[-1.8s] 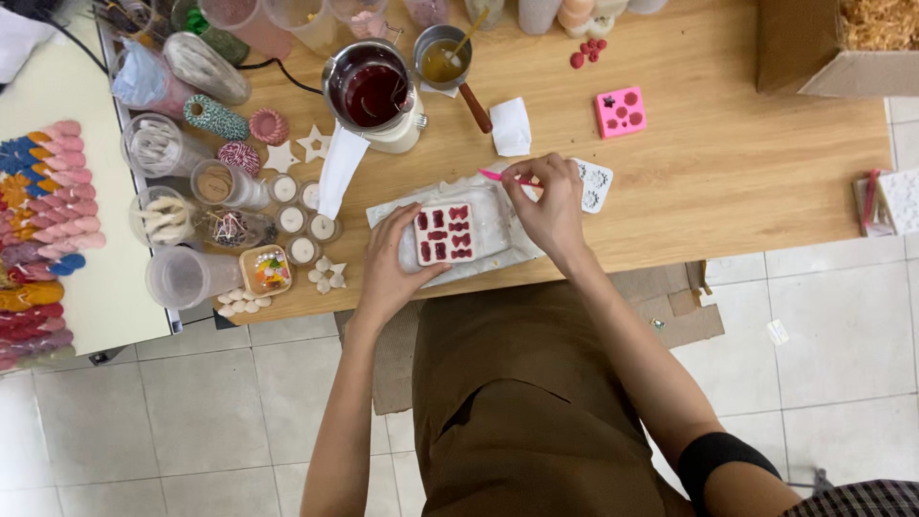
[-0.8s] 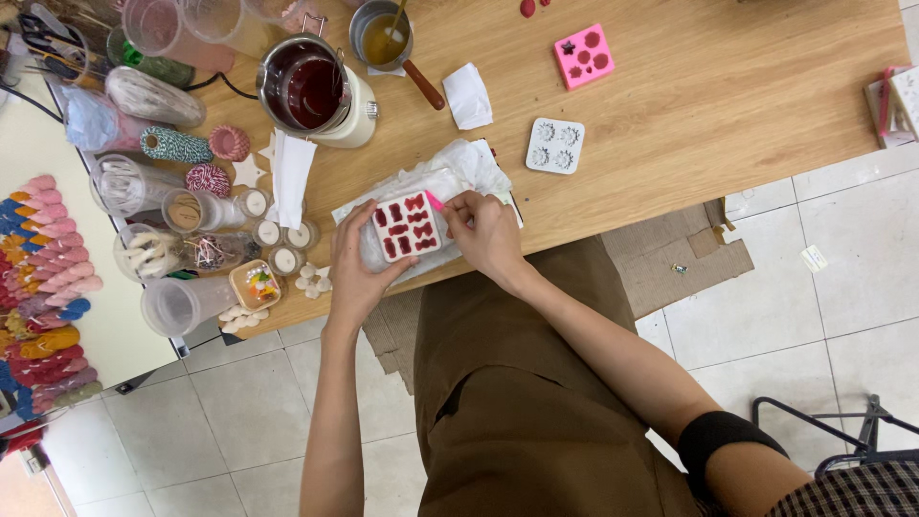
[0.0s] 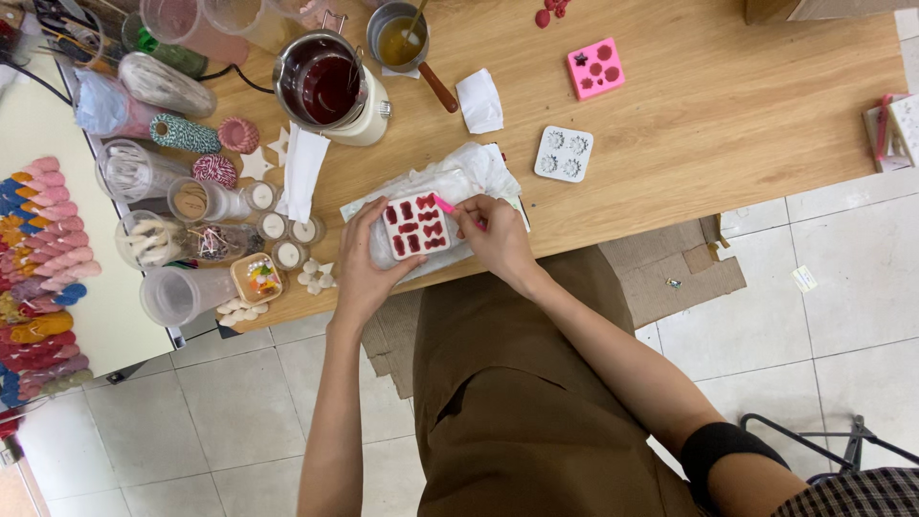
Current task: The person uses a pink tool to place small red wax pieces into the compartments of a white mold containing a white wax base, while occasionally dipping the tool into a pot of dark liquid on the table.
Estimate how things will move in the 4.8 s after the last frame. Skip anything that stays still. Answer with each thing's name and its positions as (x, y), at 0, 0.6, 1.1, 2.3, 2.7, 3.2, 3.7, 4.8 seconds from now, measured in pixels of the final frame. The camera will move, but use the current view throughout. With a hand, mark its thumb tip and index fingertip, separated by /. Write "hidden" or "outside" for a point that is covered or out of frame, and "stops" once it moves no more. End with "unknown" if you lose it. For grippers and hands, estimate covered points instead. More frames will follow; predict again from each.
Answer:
pink plastic sculpting tool: (455, 213) (434, 141) (457, 205) (389, 92) (362, 96) (375, 101) (435, 159) (462, 170)
left hand: (427, 261)/(385, 200) (422, 259)/(380, 202) (425, 259)/(381, 199) (422, 260)/(378, 202) (420, 261)/(378, 205) (422, 261)/(377, 203) (425, 261)/(380, 203) (458, 242)/(367, 201)
right hand: (455, 211)/(458, 214) (439, 141)/(442, 143) (460, 207)/(465, 208) (392, 97)/(392, 88) (372, 103)/(363, 93) (387, 105)/(375, 99) (435, 164)/(434, 157) (461, 176)/(463, 169)

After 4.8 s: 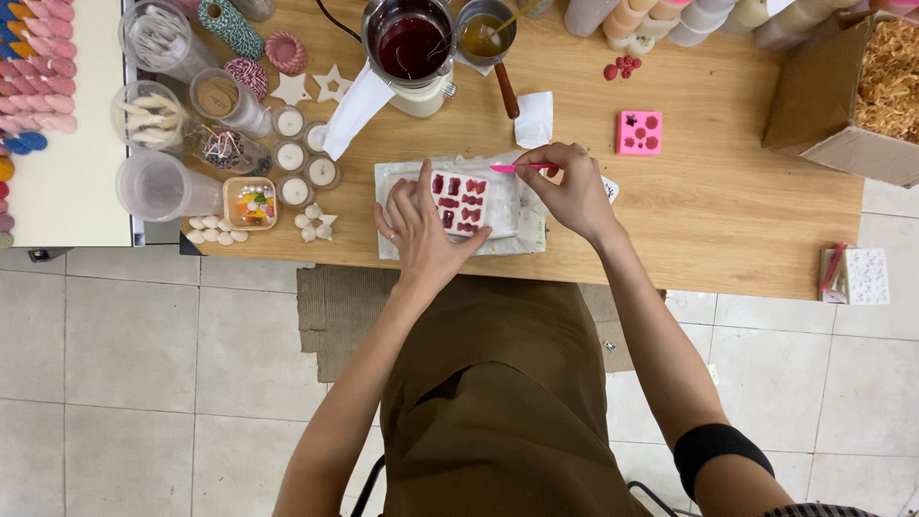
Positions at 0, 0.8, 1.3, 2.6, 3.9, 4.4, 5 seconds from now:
pink plastic sculpting tool: (523, 167) (508, 189) (502, 198) (489, 71) (480, 64) (493, 121) (481, 197)
left hand: (488, 234)/(422, 166) (446, 247)/(443, 145) (448, 242)/(418, 153) (448, 243)/(417, 159) (449, 244)/(417, 161) (448, 243)/(420, 162) (450, 246)/(423, 166)
right hand: (521, 172)/(523, 167) (512, 193)/(512, 188) (507, 198)/(505, 194) (492, 73)/(491, 65) (480, 63)/(479, 57) (500, 123)/(493, 118) (493, 198)/(491, 191)

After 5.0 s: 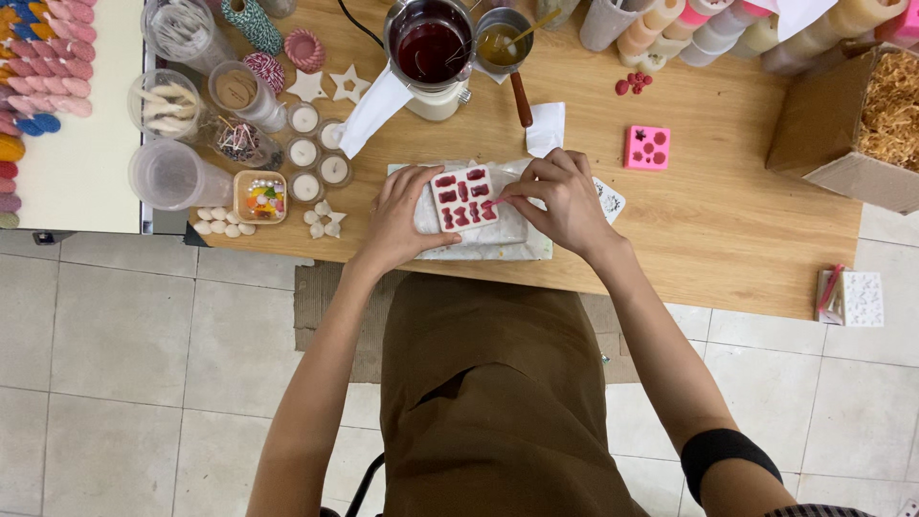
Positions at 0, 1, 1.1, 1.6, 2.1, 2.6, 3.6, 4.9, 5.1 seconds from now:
pink plastic sculpting tool: (497, 203) (498, 204) (499, 204) (499, 202) (505, 180) (491, 55) (489, 62) (557, 156) (565, 190)
right hand: (509, 204)/(508, 197) (510, 206)/(504, 199) (509, 206)/(504, 198) (507, 205)/(505, 197) (510, 186)/(507, 178) (491, 55)/(491, 42) (497, 69)/(497, 63) (561, 166)/(554, 188) (571, 203)/(554, 214)

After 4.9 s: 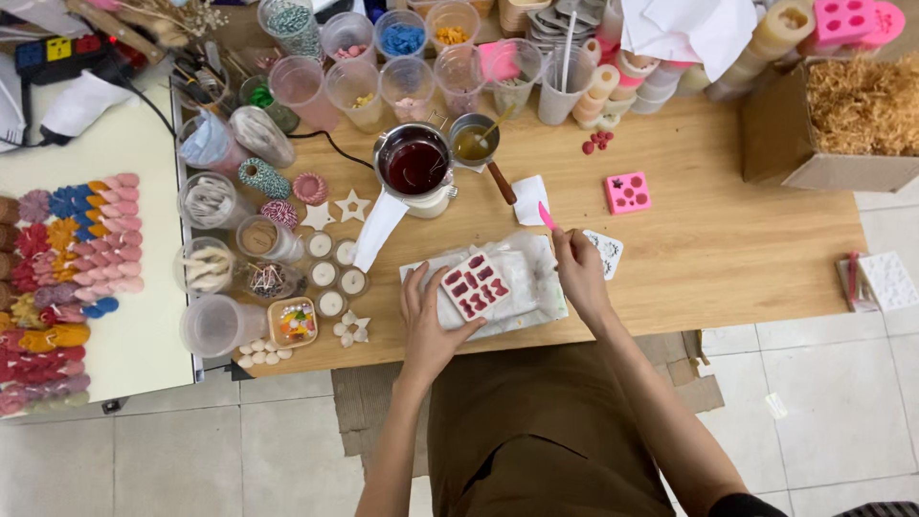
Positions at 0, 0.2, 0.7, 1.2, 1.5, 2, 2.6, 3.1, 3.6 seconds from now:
pink plastic sculpting tool: (553, 225) (568, 254) (547, 212) (547, 227) (539, 215) (542, 191) (537, 186) (553, 181) (719, 99)
left hand: (484, 322)/(445, 270) (494, 323)/(449, 275) (513, 320)/(453, 289) (511, 316)/(444, 300) (512, 322)/(446, 298) (508, 320)/(445, 294) (509, 320)/(443, 295) (503, 326)/(442, 297) (495, 326)/(438, 299)
right hand: (559, 233)/(558, 253) (577, 265)/(564, 277) (563, 220)/(557, 218) (555, 237)/(545, 240) (541, 224)/(542, 225) (545, 205)/(548, 201) (541, 197)/(546, 195) (556, 191)/(557, 194) (721, 95)/(712, 93)

